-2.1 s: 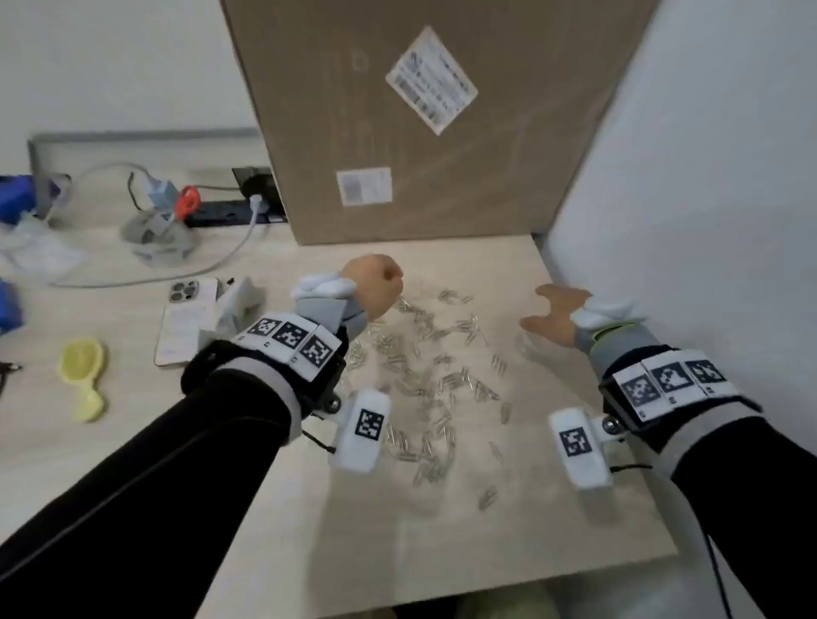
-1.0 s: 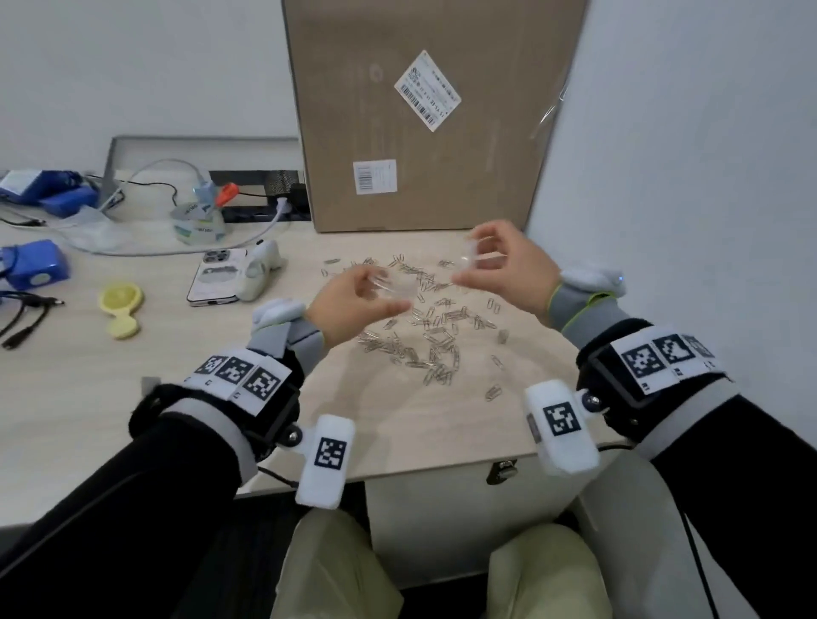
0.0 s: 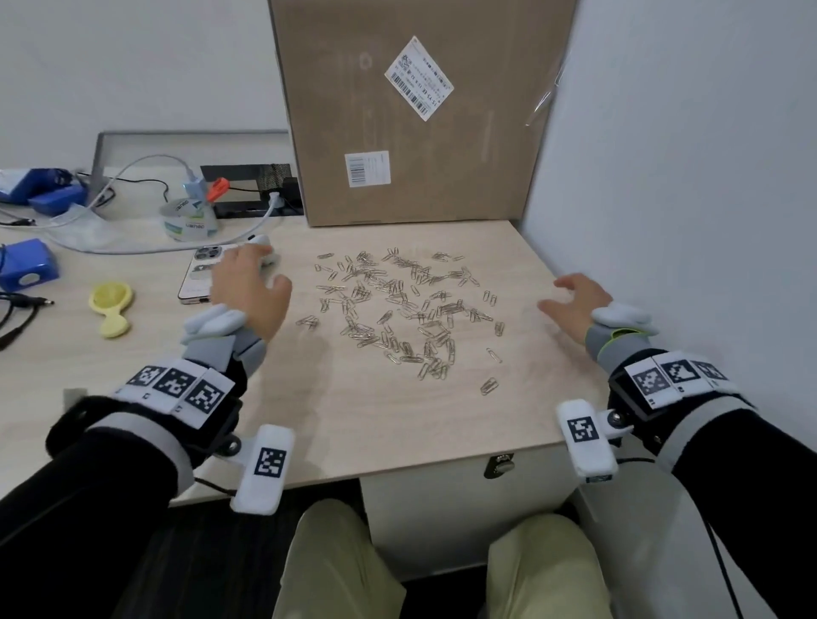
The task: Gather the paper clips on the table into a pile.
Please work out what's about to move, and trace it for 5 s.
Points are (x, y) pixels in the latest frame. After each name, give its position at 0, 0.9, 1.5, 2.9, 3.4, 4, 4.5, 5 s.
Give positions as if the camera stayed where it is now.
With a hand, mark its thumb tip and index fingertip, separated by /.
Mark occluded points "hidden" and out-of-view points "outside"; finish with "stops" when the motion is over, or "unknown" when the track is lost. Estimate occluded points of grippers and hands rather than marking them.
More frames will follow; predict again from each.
pile of metal paper clips: (403, 310) (414, 294) (402, 298) (404, 305) (404, 308) (414, 304) (406, 314) (410, 299)
left hand: (277, 274)/(267, 248) (400, 308)/(412, 303) (370, 308)/(346, 303) (385, 273)/(368, 279) (348, 237)/(339, 246) (417, 255)/(411, 269) (384, 243)/(404, 262) (417, 298)/(420, 333)
right hand: (540, 300)/(555, 283) (462, 294)/(458, 305) (460, 319)/(482, 297) (420, 285)/(435, 272) (453, 255)/(470, 242) (420, 276)/(414, 260) (470, 258)/(459, 266) (422, 318)/(424, 334)

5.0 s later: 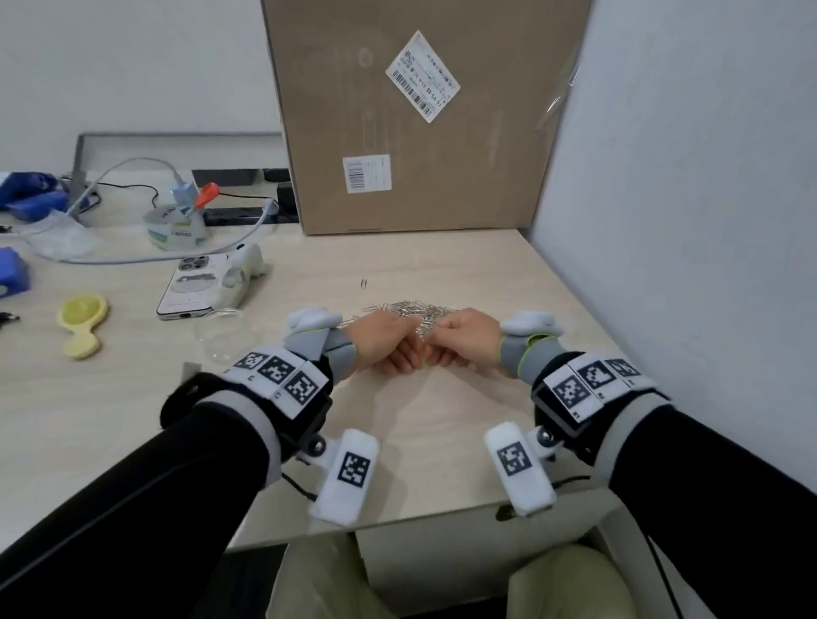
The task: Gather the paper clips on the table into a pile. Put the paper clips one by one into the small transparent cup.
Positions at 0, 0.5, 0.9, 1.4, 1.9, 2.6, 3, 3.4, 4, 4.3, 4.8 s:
small transparent cup: (223, 334) (223, 334) (223, 334) (260, 311) (297, 288) (388, 292) (386, 298) (411, 309) (404, 302) (383, 294) (386, 296)
pile of metal paper clips: (412, 316) (405, 330) (409, 329) (407, 338) stops
left hand: (420, 315)/(423, 355) (371, 260)/(361, 282) (385, 277)/(395, 290) (258, 331)/(198, 312) (323, 283)/(284, 276) (416, 299)/(383, 273) (412, 308)/(379, 278) (437, 327)/(401, 272) (428, 313)/(391, 269) (403, 301)/(363, 265) (406, 303)/(366, 267)
right hand: (425, 338)/(427, 357) (445, 309)/(455, 293) (448, 306)/(452, 294) (470, 296)/(462, 292) (434, 297)/(438, 288) (424, 323)/(424, 307) (422, 317)/(418, 312) (423, 282)/(422, 273) (417, 282)/(412, 276) (405, 319)/(408, 300) (416, 325)/(413, 319)

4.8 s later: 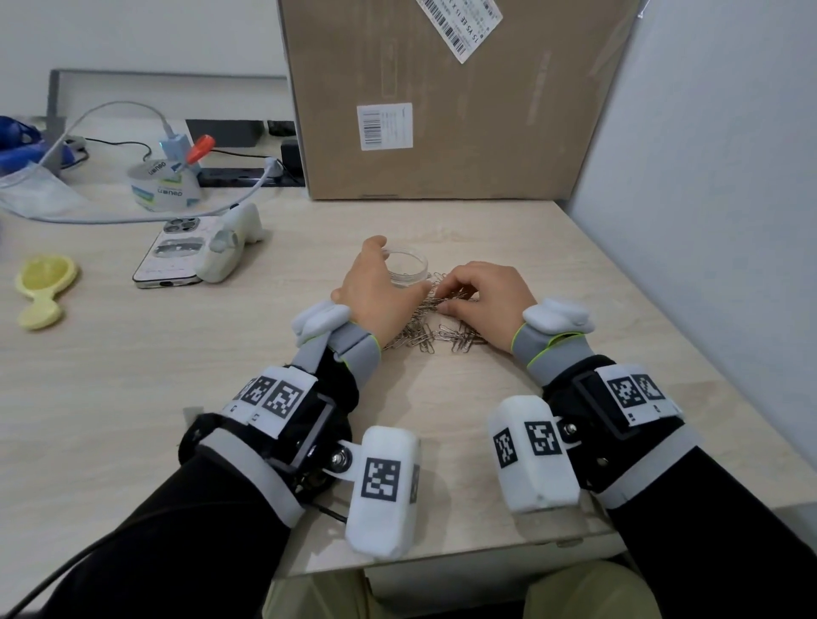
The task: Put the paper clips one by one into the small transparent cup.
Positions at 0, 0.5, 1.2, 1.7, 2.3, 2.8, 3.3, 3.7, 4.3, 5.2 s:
small transparent cup: (405, 268) (405, 269) (427, 269) (394, 257) (399, 260) (431, 275) (406, 261) (376, 250) (381, 252) (432, 275)
left hand: (429, 278)/(382, 233) (433, 278)/(386, 234) (460, 292)/(414, 234) (416, 271)/(371, 227) (422, 271)/(377, 230) (464, 294)/(421, 233) (437, 275)/(390, 226) (401, 259)/(353, 222) (405, 263)/(358, 223) (463, 302)/(428, 234)
right hand: (439, 306)/(435, 298) (454, 273)/(452, 264) (448, 246)/(441, 237) (413, 317)/(416, 287) (445, 300)/(441, 298) (459, 247)/(464, 241) (448, 255)/(448, 255) (396, 325)/(399, 283) (422, 305)/(417, 297) (439, 246)/(438, 248)

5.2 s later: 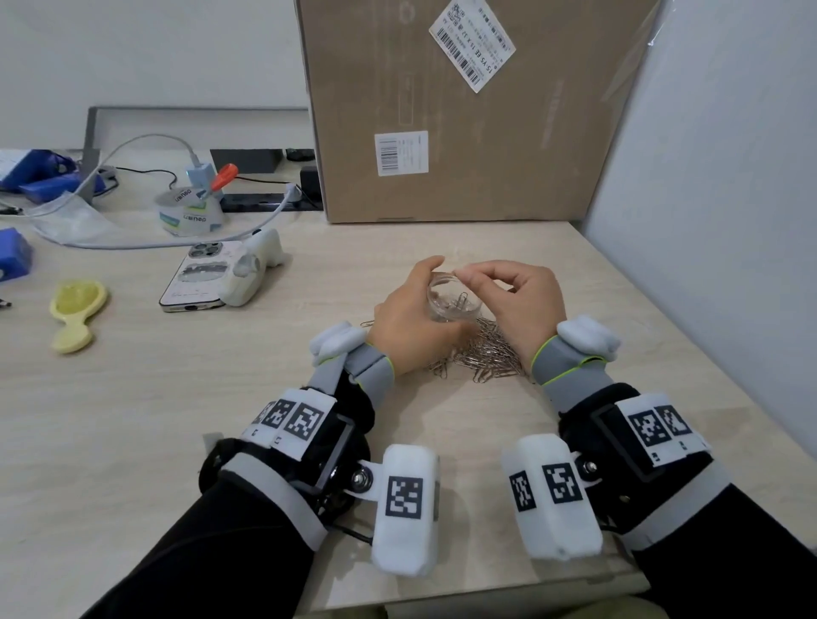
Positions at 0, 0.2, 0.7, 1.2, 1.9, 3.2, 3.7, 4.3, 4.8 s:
small transparent cup: (452, 299) (433, 286) (376, 265) (386, 271) (402, 282) (415, 284) (418, 287) (435, 300) (447, 299)
left hand: (484, 326)/(447, 257) (467, 302)/(421, 247) (402, 275)/(360, 238) (412, 282)/(370, 242) (429, 295)/(388, 249) (439, 295)/(396, 250) (442, 300)/(399, 254) (468, 317)/(425, 262) (476, 324)/(436, 257)
right hand: (459, 270)/(458, 272) (469, 262)/(469, 265) (375, 356)/(381, 308) (427, 331)/(428, 332) (454, 315)/(438, 311) (440, 331)/(460, 310) (468, 311)/(458, 301) (472, 260)/(468, 252) (451, 264)/(443, 258)

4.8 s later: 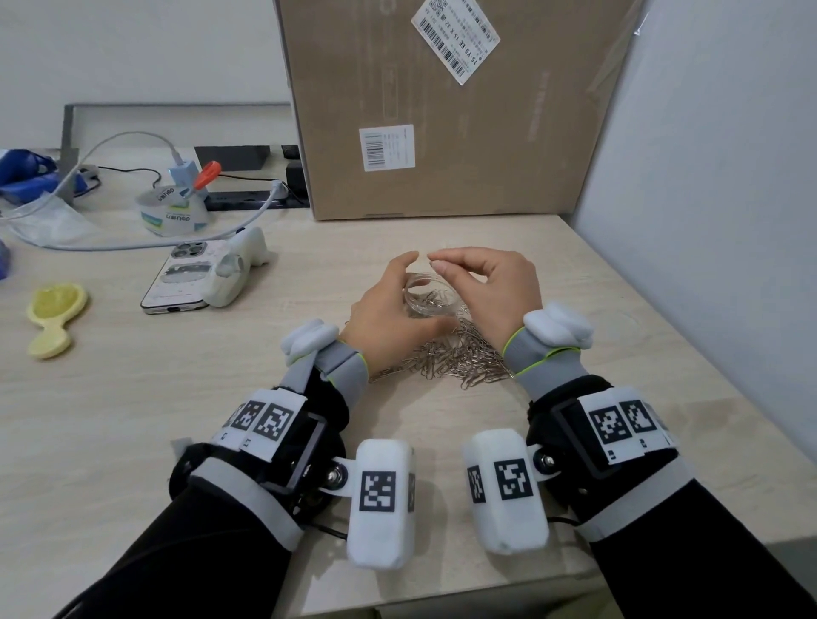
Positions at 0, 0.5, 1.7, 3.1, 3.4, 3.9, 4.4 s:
small transparent cup: (431, 296) (322, 285) (311, 292) (311, 292) (323, 287) (340, 280) (398, 288)
left hand: (462, 321)/(422, 253) (343, 286)/(297, 262) (419, 260)/(442, 273) (426, 269)/(445, 294) (363, 257)/(333, 227) (366, 277)/(314, 257) (424, 292)/(380, 262)
right hand: (436, 260)/(428, 255) (500, 262)/(489, 275) (502, 264)/(471, 279) (466, 270)/(439, 297) (480, 268)/(453, 285) (443, 314)/(454, 304) (448, 321)/(453, 316)

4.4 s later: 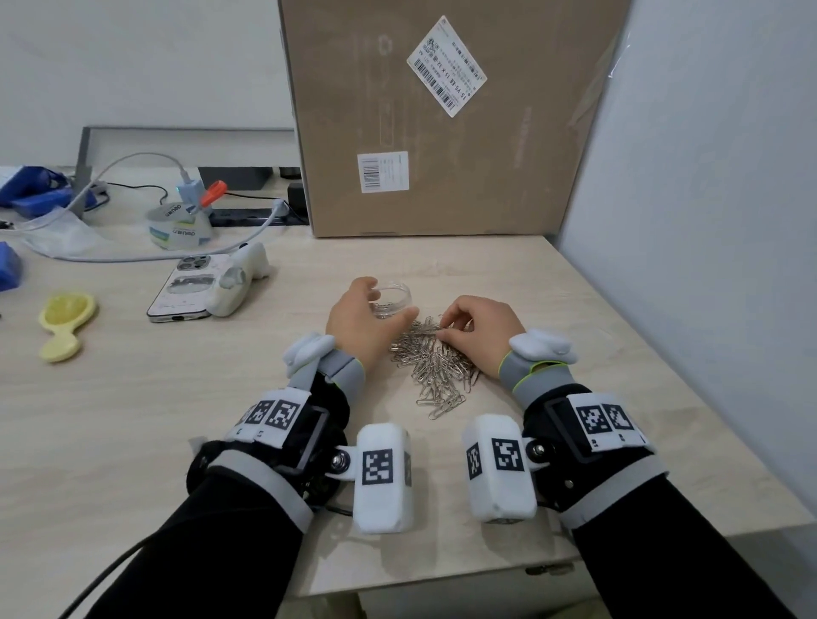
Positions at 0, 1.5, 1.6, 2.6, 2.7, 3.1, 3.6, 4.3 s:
small transparent cup: (389, 301) (391, 298) (395, 298) (438, 315) (430, 310) (412, 304) (415, 305) (442, 319)
left hand: (414, 305)/(373, 277) (414, 300)/(364, 264) (416, 301)/(367, 263) (466, 337)/(426, 273) (460, 331)/(417, 272) (435, 315)/(393, 268) (437, 316)/(394, 269) (462, 343)/(434, 276)
right hand: (436, 333)/(441, 328) (418, 331)/(421, 314) (408, 337)/(415, 315) (436, 284)/(431, 279) (446, 276)/(438, 272) (440, 330)/(456, 318) (459, 330)/(454, 325) (435, 291)/(430, 284)

